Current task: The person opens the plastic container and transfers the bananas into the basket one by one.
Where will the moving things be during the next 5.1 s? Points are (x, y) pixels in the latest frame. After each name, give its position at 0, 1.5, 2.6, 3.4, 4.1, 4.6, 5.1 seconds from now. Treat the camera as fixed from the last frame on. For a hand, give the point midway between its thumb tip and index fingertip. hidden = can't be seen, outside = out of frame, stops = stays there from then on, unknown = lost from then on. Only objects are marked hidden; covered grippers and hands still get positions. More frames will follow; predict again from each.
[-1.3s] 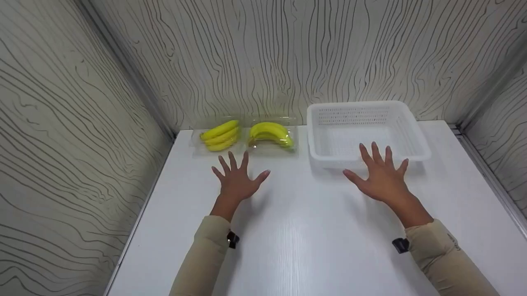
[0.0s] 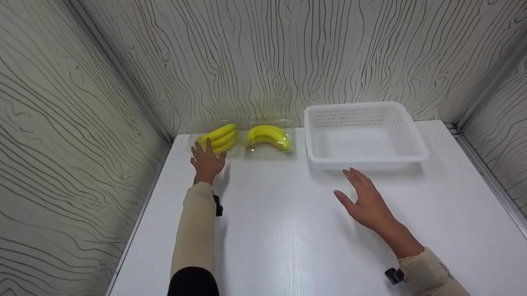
clear plastic clamshell container: (217, 140) (212, 142) (202, 156) (206, 167) (227, 185) (256, 189) (270, 196)
bunch of yellow bananas: (220, 139) (218, 140) (205, 157) (211, 167) (231, 186) (259, 192) (273, 198)
left hand: (223, 153) (206, 150) (180, 169) (188, 170) (208, 187) (237, 191) (254, 199)
right hand: (345, 189) (312, 194) (313, 197) (309, 197) (286, 197) (283, 189) (299, 196)

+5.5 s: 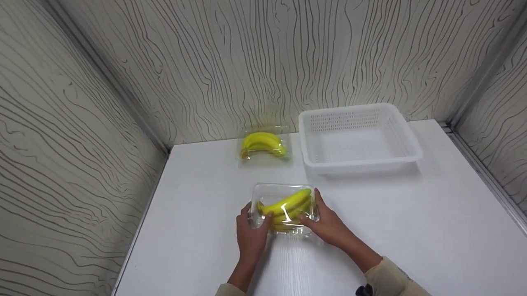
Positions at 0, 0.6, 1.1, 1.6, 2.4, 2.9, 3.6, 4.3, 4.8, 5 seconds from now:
clear plastic clamshell container: (284, 209) (308, 213) stops
bunch of yellow bananas: (287, 210) (310, 216) stops
left hand: (268, 215) (290, 223) (291, 228) stops
right hand: (314, 210) (339, 212) (345, 214) (346, 213) (347, 212) (347, 212) (347, 212) (347, 212) (343, 210) (336, 210)

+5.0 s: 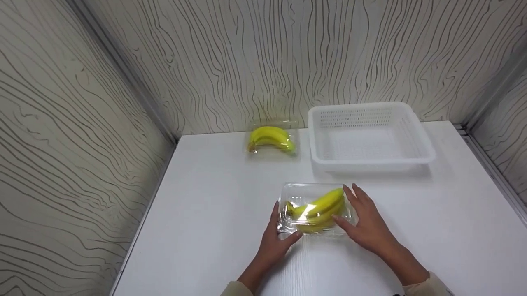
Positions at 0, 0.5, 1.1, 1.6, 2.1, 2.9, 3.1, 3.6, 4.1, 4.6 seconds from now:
right hand: (342, 209) (315, 224) (314, 219) (313, 218) stops

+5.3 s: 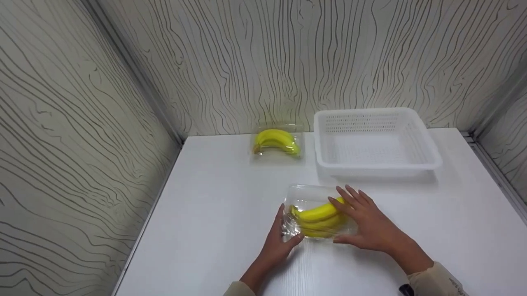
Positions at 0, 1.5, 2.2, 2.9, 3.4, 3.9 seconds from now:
right hand: (336, 226) (337, 223) (337, 222) (336, 219) (337, 216) (338, 215)

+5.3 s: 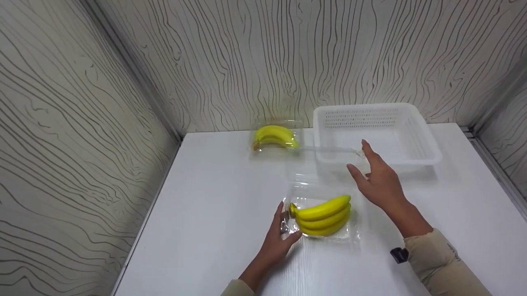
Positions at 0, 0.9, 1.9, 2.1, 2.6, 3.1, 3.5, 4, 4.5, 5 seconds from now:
bunch of yellow bananas: (322, 218) (322, 218) (320, 220) (321, 220) (321, 217) (321, 217) (323, 208) (336, 191) (371, 161) (399, 135)
right hand: (362, 160) (349, 186) (324, 230) (324, 230) (323, 226) (325, 225) (331, 218) (346, 202) (383, 176) (410, 143)

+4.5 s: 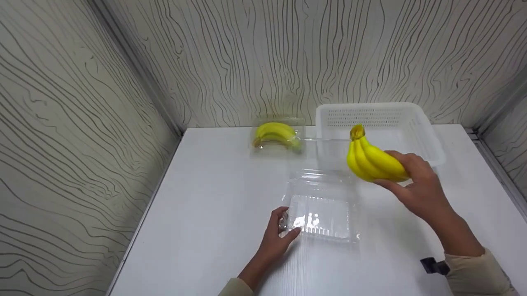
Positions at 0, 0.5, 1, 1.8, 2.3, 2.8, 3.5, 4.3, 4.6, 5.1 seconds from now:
bunch of yellow bananas: (374, 161) (404, 135) (400, 125) (394, 142) stops
right hand: (385, 176) (414, 144) (409, 129) (405, 144) stops

